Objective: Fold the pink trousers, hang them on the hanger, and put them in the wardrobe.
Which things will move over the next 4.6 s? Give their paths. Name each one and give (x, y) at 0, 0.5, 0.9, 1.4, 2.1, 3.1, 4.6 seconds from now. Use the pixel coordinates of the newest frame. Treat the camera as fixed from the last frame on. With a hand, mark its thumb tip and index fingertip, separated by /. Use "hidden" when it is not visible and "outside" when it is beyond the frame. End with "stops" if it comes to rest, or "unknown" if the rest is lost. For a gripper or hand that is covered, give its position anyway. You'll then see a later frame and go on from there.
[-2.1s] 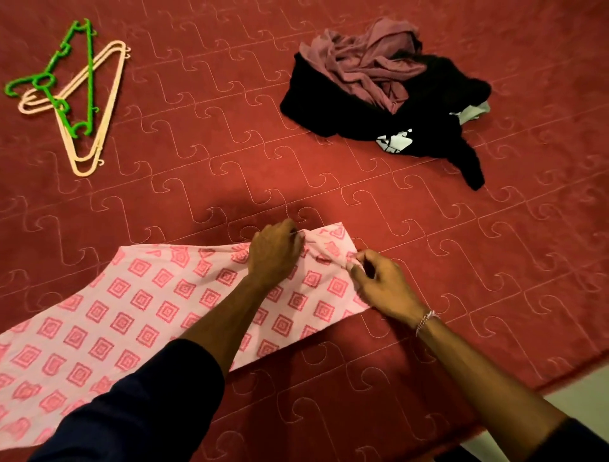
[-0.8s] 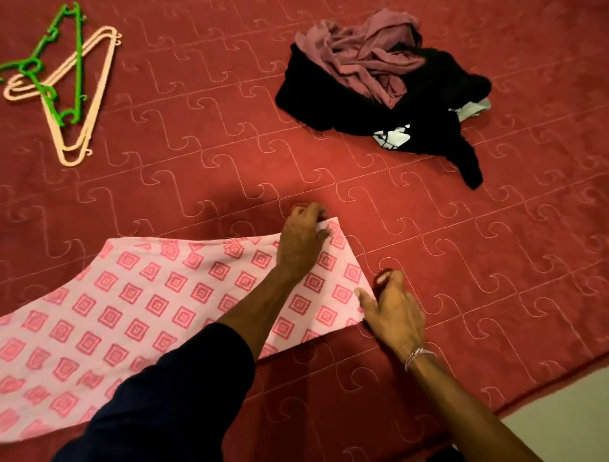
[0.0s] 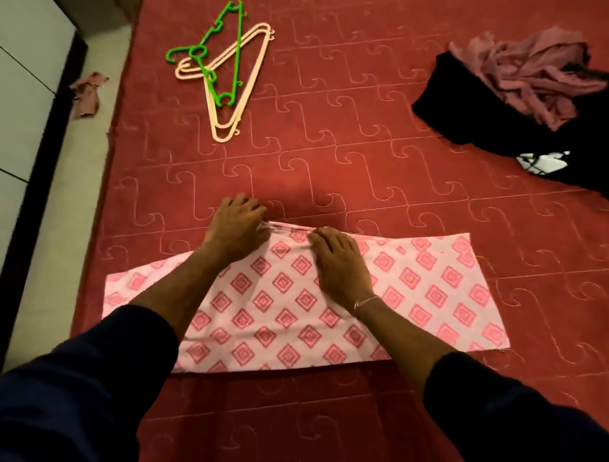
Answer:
pink patterned trousers: (281, 305) (282, 306) (284, 308) (282, 303) (282, 303) (282, 303) (330, 288)
peach plastic hanger: (228, 78) (228, 78) (228, 78) (228, 78) (238, 111) (254, 105) (218, 281)
peach plastic hanger: (230, 87) (230, 87) (230, 87) (230, 87) (237, 101) (229, 100) (229, 100)
left hand: (271, 226)/(264, 211) (266, 217)/(260, 211) (258, 210)/(214, 175) (249, 211)/(212, 175) (255, 217)/(214, 176) (230, 205)/(213, 186) (185, 285)/(206, 298)
right hand: (315, 264)/(315, 240) (316, 246)/(319, 226) (293, 212)/(303, 213) (218, 148)/(217, 122) (216, 159)/(245, 163) (253, 113)/(273, 120) (185, 336)/(198, 331)

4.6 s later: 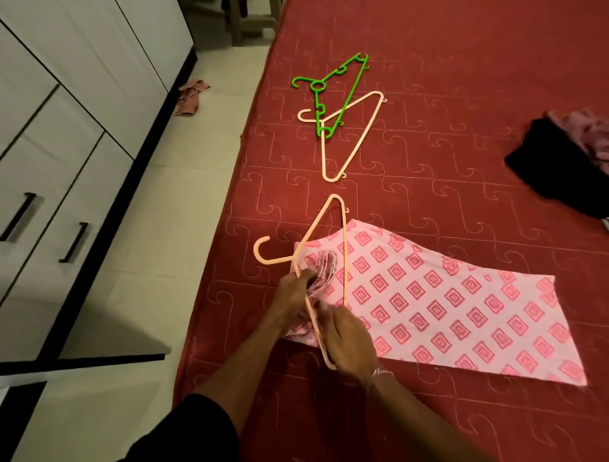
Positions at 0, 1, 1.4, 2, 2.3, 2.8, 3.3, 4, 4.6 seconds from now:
pink patterned trousers: (409, 300) (401, 299) (421, 307) (430, 306) (441, 309) (474, 290) (399, 190) hidden hidden
peach plastic hanger: (319, 271) (344, 267) (389, 272) (408, 271) (412, 272) (468, 202) outside hidden hidden
left hand: (311, 266)/(321, 281) (332, 249)/(340, 256) (377, 256)/(383, 261) (392, 252)/(395, 255) (401, 250)/(400, 259) (467, 176)/(470, 185) unknown
right hand: (321, 304)/(314, 306) (442, 263)/(436, 277) (519, 291)/(509, 299) (565, 303)/(563, 315) (561, 312)/(576, 319) (531, 210)/(541, 187) outside unknown

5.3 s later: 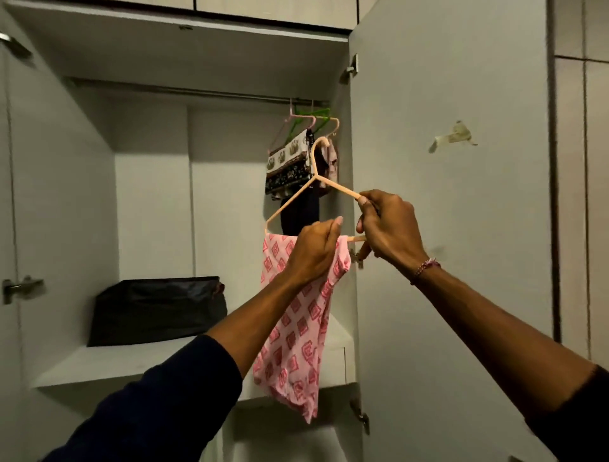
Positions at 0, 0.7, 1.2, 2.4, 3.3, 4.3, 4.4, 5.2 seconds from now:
pink patterned trousers: (297, 324) (270, 252) (270, 221) (272, 186) (273, 192) (264, 193) (264, 193) hidden
peach plastic hanger: (314, 208) (272, 180) (267, 165) (272, 133) (276, 143) (268, 150) (268, 150) hidden
left hand: (338, 221)/(336, 244) (284, 183)/(288, 193) (268, 171)/(268, 161) (273, 142)/(271, 133) (281, 158)/(281, 152) (333, 241)/(336, 220) (352, 253)/(356, 232) outside
right hand: (361, 198)/(356, 198) (299, 167)/(300, 170) (289, 153)/(291, 152) (279, 117)/(282, 118) (293, 129)/(295, 129) (342, 247)/(347, 238) (362, 266)/(368, 256) outside

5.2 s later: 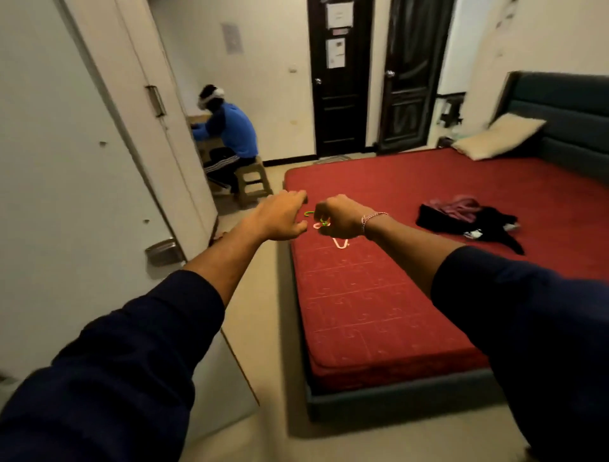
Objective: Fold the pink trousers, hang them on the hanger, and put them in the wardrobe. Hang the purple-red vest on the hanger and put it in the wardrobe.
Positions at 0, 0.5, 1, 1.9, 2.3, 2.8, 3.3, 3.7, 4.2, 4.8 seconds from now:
purple-red printed vest: (455, 208) (455, 208) (455, 208) (455, 208) (449, 203) (451, 198) (453, 156) (462, 129) (431, 139) (455, 141)
left hand: (307, 226)/(302, 206) (411, 222)/(411, 204) (443, 217)/(441, 205) (450, 247)/(441, 224) (445, 257)/(432, 233) (444, 247)/(432, 232) (455, 168)/(451, 161) (440, 109)/(442, 105) (424, 54)/(422, 67) (461, 86)/(456, 64)
right hand: (321, 231)/(319, 221) (425, 229)/(428, 221) (465, 221)/(469, 217) (466, 218)/(460, 217) (454, 214)/(454, 213) (455, 191)/(457, 196) (462, 143)/(458, 143) (464, 106)/(469, 98) (474, 60)/(475, 75) (451, 51)/(449, 65)

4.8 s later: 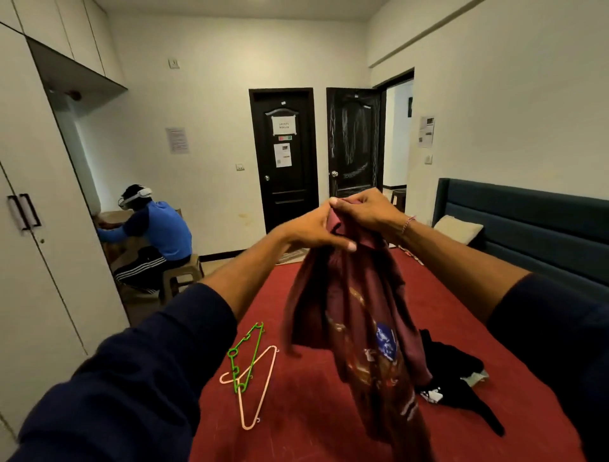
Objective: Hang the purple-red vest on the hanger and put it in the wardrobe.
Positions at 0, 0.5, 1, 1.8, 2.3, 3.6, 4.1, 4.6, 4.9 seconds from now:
purple-red printed vest: (362, 319) (315, 291) (355, 302) (345, 294) (361, 317) (318, 311) outside stops
left hand: (352, 249)/(347, 211) (281, 162)/(294, 187) (331, 230)/(327, 223) (328, 219)/(328, 225) (338, 234)/(344, 231) (331, 204)/(334, 208) (312, 223)/(309, 226) (316, 316)/(313, 311) (317, 402)/(315, 395)
right hand: (330, 198)/(333, 215) (355, 251)/(347, 257) (318, 212)/(324, 208) (345, 241)/(343, 232) (340, 231)/(332, 224) (326, 190)/(328, 182) (323, 229)/(329, 226) (334, 312)/(339, 310) (344, 399)/(347, 398)

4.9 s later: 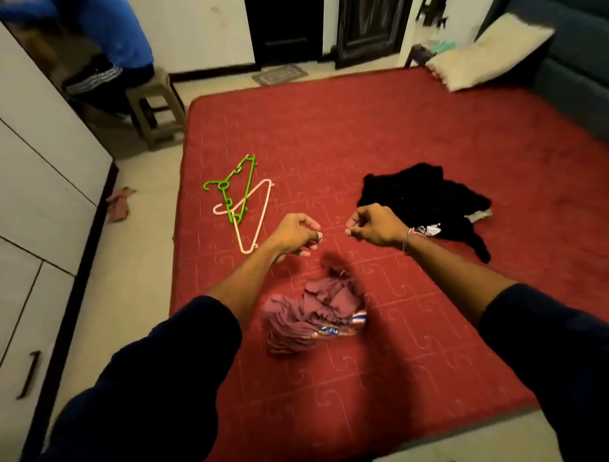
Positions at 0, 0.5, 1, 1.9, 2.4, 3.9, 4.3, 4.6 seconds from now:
purple-red printed vest: (316, 314) (323, 294) (327, 280) (333, 267) (324, 280) (333, 334) hidden hidden
left hand: (319, 237)/(317, 230) (326, 304)/(318, 301) (304, 272)/(306, 273) (307, 247)/(309, 245) (299, 258)/(302, 253) (249, 138)/(249, 143) (90, 5)/outside outside
right hand: (350, 236)/(354, 235) (343, 292)/(353, 292) (339, 279)/(341, 272) (318, 244)/(315, 244) (330, 274)/(332, 275) (326, 203)/(314, 157) (385, 0)/outside outside

